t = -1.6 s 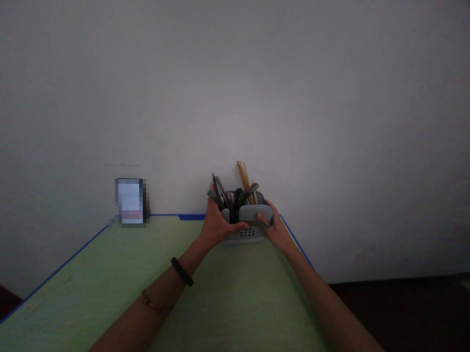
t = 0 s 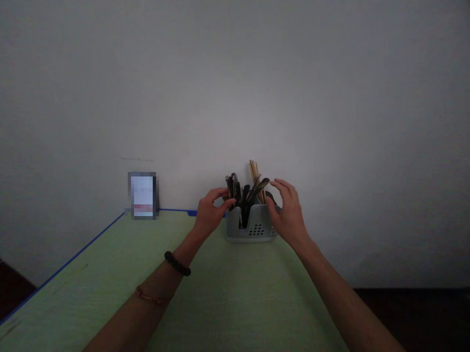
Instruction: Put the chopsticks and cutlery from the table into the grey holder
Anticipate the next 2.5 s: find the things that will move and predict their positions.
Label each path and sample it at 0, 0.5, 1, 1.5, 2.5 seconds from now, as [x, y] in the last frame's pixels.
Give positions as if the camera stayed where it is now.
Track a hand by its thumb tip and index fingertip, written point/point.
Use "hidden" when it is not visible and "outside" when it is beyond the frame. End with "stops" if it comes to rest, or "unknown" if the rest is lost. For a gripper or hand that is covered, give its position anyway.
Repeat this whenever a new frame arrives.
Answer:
long thin metal utensil: hidden [246, 195] [246, 195] [246, 195] [267, 267]
left hand: [234, 198]/[231, 190] [238, 212]/[229, 192] [237, 227]/[225, 202] [238, 199]/[240, 194] [250, 226]/[250, 201]
right hand: [269, 197]/[269, 180] [270, 210]/[284, 197] [268, 223]/[270, 218] stops

